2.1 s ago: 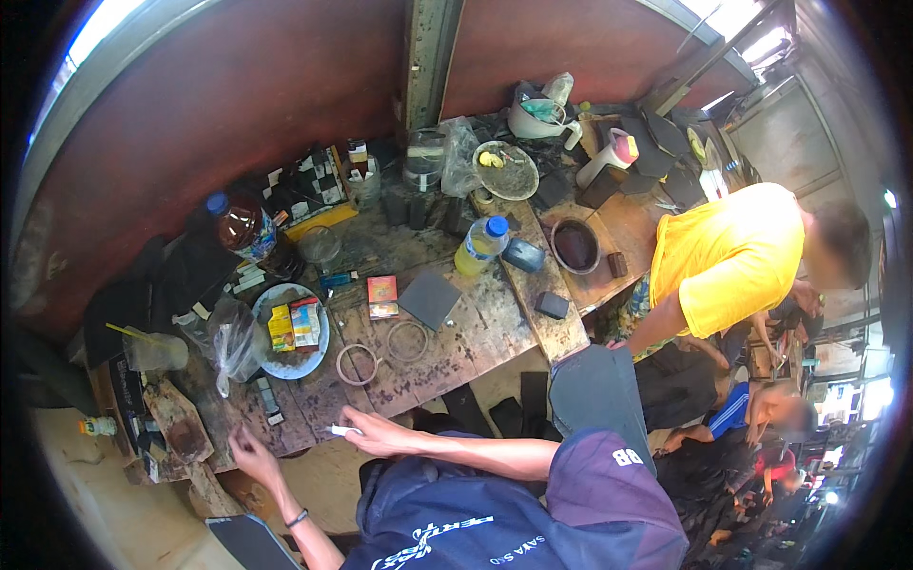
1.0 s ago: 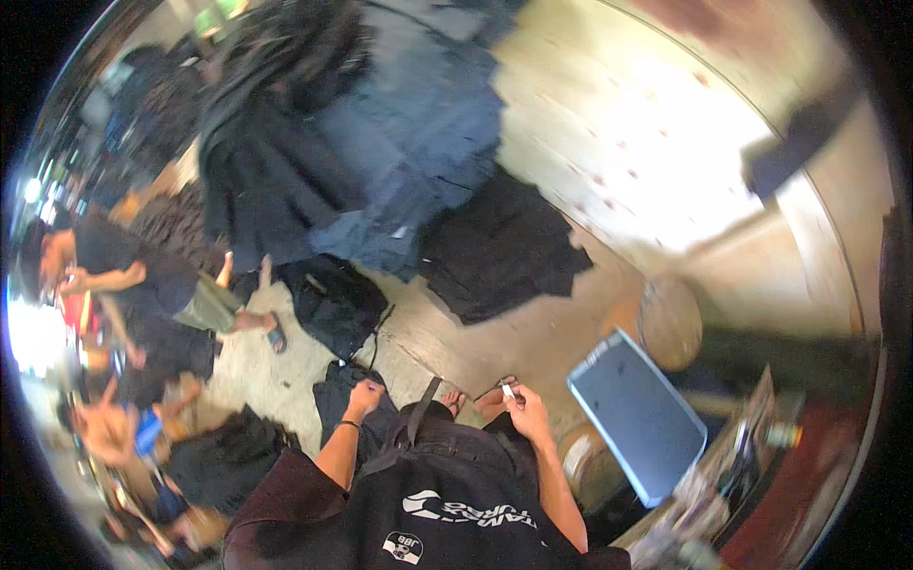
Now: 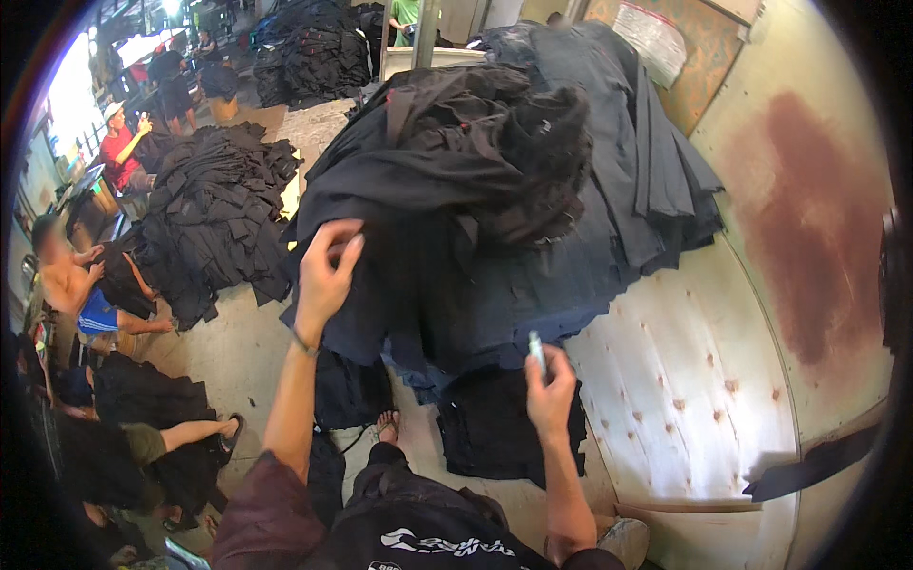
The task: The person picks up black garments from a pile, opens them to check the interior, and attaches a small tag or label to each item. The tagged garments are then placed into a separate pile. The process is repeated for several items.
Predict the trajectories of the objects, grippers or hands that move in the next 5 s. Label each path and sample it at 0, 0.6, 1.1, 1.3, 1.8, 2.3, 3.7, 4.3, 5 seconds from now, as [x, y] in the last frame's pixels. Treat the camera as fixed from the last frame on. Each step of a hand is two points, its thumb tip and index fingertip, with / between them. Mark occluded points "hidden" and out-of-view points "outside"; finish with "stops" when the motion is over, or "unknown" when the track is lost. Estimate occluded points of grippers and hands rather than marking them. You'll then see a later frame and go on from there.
small white thread snips: [536, 351] [501, 122] [493, 135] [491, 132] [514, 122] [545, 420] hidden hidden hidden
left hand: [356, 241]/[357, 228] [481, 136]/[481, 132] [479, 124]/[478, 130] [481, 128]/[480, 134] [461, 118]/[465, 125] [461, 139]/[456, 125] [424, 488]/[417, 483] [366, 450]/[363, 450] [320, 475]/[320, 480]
right hand: [533, 357]/[536, 350] [499, 121]/[501, 130] [493, 139]/[500, 148] [490, 135]/[496, 143] [506, 128]/[506, 138] [533, 416]/[537, 410] outside [488, 532]/[506, 526] [571, 143]/[616, 140]

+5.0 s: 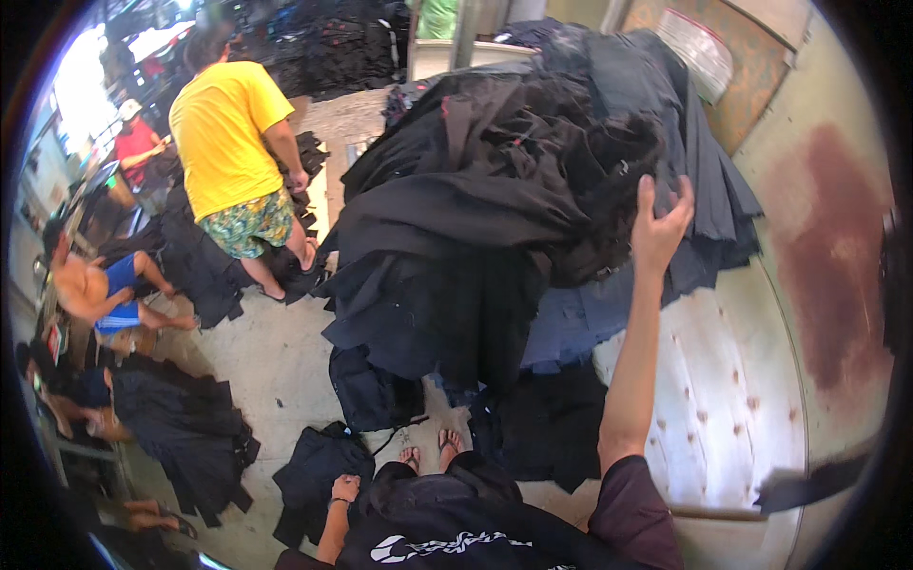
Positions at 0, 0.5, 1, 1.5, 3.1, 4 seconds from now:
black trousers: [506, 199] [506, 199] [506, 199] hidden [366, 531] [315, 536]
left hand: [358, 478]/[357, 482] [389, 476]/[384, 481] [395, 510]/[396, 512] [319, 502]/[316, 492] outside/[333, 559] outside/[283, 568]
right hand: [644, 181]/[682, 178] [634, 160]/[651, 172] [605, 139]/[626, 137] unknown

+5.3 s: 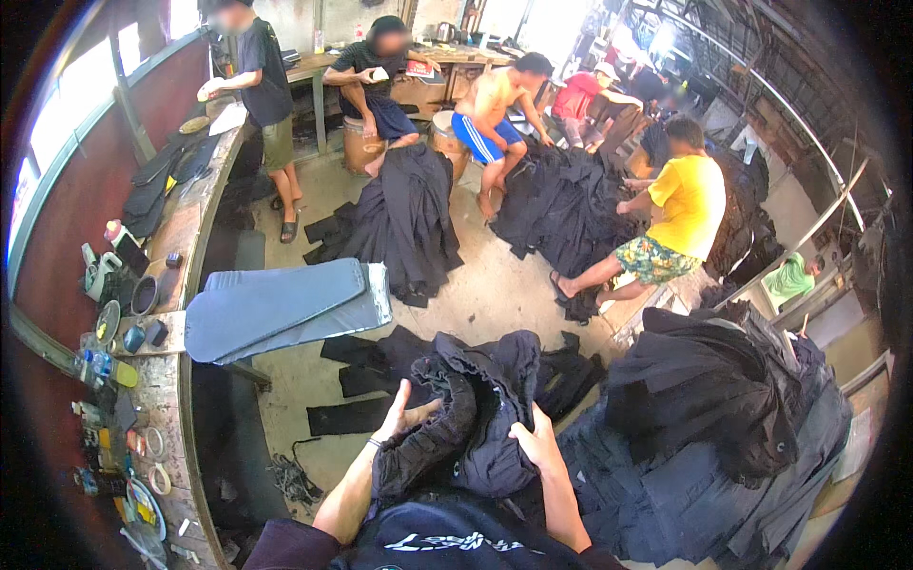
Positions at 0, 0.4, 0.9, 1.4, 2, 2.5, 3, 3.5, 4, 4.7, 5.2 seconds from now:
black trousers: [499, 413] [453, 377] [477, 407] [487, 399] [472, 381] [499, 380] [519, 387] [546, 365] [608, 347] [593, 340] [593, 340]
black trousers: hidden hidden hidden hidden hidden hidden hidden hidden hidden [447, 398] [462, 366]
black trousers: [432, 416] [409, 395] [421, 393] [413, 383] [407, 346] [421, 345] [438, 365] [454, 417] [416, 380] [437, 329] [453, 318]
left hand: [420, 384]/[451, 398] [453, 400]/[445, 407] [464, 419]/[448, 404] [451, 405]/[446, 382] [440, 370]/[424, 356] [464, 372]/[424, 353] [470, 383]/[449, 378] [420, 398]/[410, 396] [399, 360]/[386, 357] [460, 345]/[456, 347] [493, 350]/[485, 341]
right hand: [510, 426]/[510, 398] [447, 444]/[460, 401] [484, 397]/[477, 396] [513, 377]/[507, 385] [492, 354]/[506, 324] [525, 336]/[518, 348] [517, 406]/[521, 379] [580, 325]/[581, 325] [621, 323]/[618, 317] [469, 356]/[482, 339] [504, 362]/[513, 333]

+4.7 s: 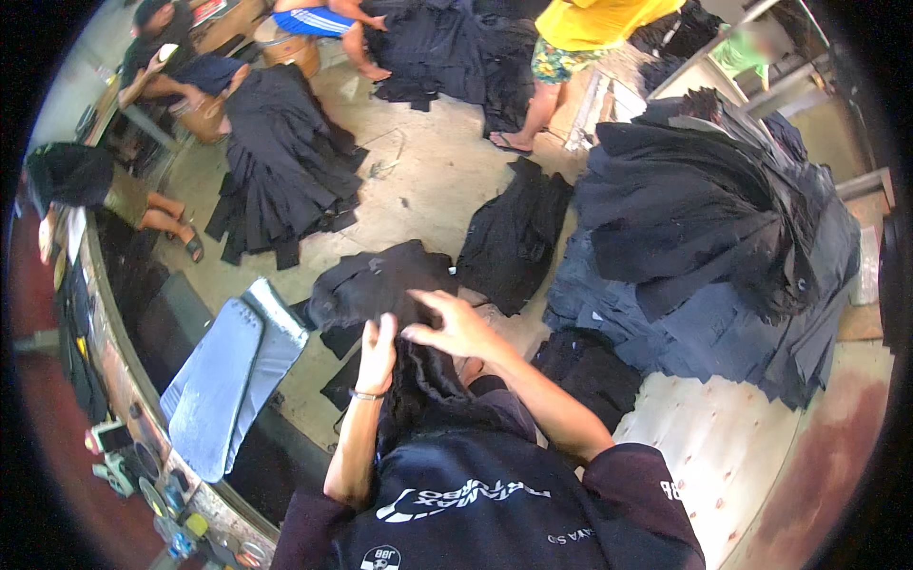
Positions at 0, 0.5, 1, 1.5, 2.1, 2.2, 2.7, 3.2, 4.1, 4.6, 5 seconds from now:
black trousers: [421, 342] [411, 308] [440, 285] [424, 283] [437, 283] [473, 251] [556, 189] [542, 241] stops
black trousers: [359, 306] [363, 302] [359, 286] [336, 285] [369, 338] [365, 341] [356, 351] [380, 325] [586, 406] [573, 401] [604, 399]
left hand: [393, 315]/[393, 306] [429, 319]/[417, 299] [419, 316]/[398, 294] [391, 290]/[367, 294] [369, 315]/[357, 310] [365, 324]/[354, 316] [357, 329]/[349, 325] [397, 333]/[402, 329] [595, 373]/[595, 361] [542, 360]/[551, 338] [574, 367]/[580, 338]
right hand: [408, 334]/[413, 291] [450, 322]/[445, 274] [482, 237]/[474, 206] [448, 233]/[446, 213] [474, 234]/[474, 221] [498, 189]/[498, 180] [586, 165]/[583, 157] [453, 342]/[460, 325] [613, 357]/[613, 341] [610, 358]/[597, 363] [630, 367]/[627, 356]

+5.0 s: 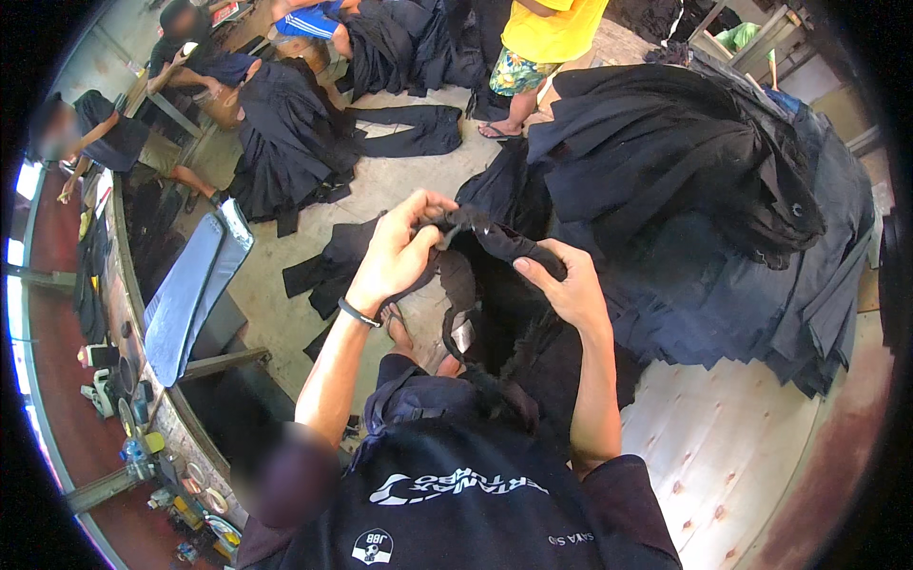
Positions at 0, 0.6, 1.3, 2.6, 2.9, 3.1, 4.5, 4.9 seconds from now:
black trousers: [492, 292] [454, 266] [432, 252] [387, 314] [424, 250] [467, 193] [522, 210] [522, 210]
bunch of black trousers: hidden hidden hidden [677, 148] [677, 148] [677, 148] [701, 174] [705, 159]
left hand: [435, 236]/[444, 206] [384, 276]/[394, 265] [382, 240]/[385, 258] [333, 296]/[348, 294] [391, 186]/[399, 188] [418, 131]/[432, 125] [382, 287]/[379, 288] [383, 280]/[378, 283]
right hand: [524, 254]/[530, 251] [496, 225]/[498, 224] [471, 217]/[480, 211] [444, 336]/[441, 320] [488, 248]/[483, 231] [545, 209]/[548, 176] [794, 216]/[809, 258] [813, 169]/[824, 182]

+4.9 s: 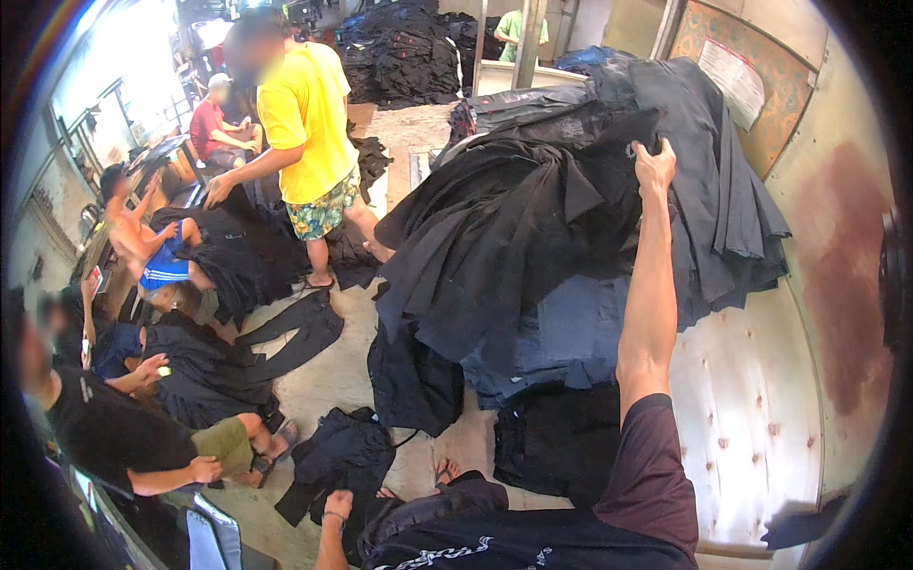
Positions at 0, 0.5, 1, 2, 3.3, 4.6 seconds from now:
bunch of black trousers: [535, 214] [515, 214] [392, 467] [295, 517] [283, 464] [273, 532]
left hand: [352, 491]/[350, 494] [323, 314]/[381, 285] [374, 461]/[380, 455] [300, 526]/[297, 510] [279, 484]/[284, 471] [262, 539]/[243, 517]
right hand: [635, 140]/[654, 137] [565, 237]/[590, 188] [434, 528]/[416, 524] [283, 510]/[275, 495] [251, 543]/[237, 501] [249, 492]/[234, 469]

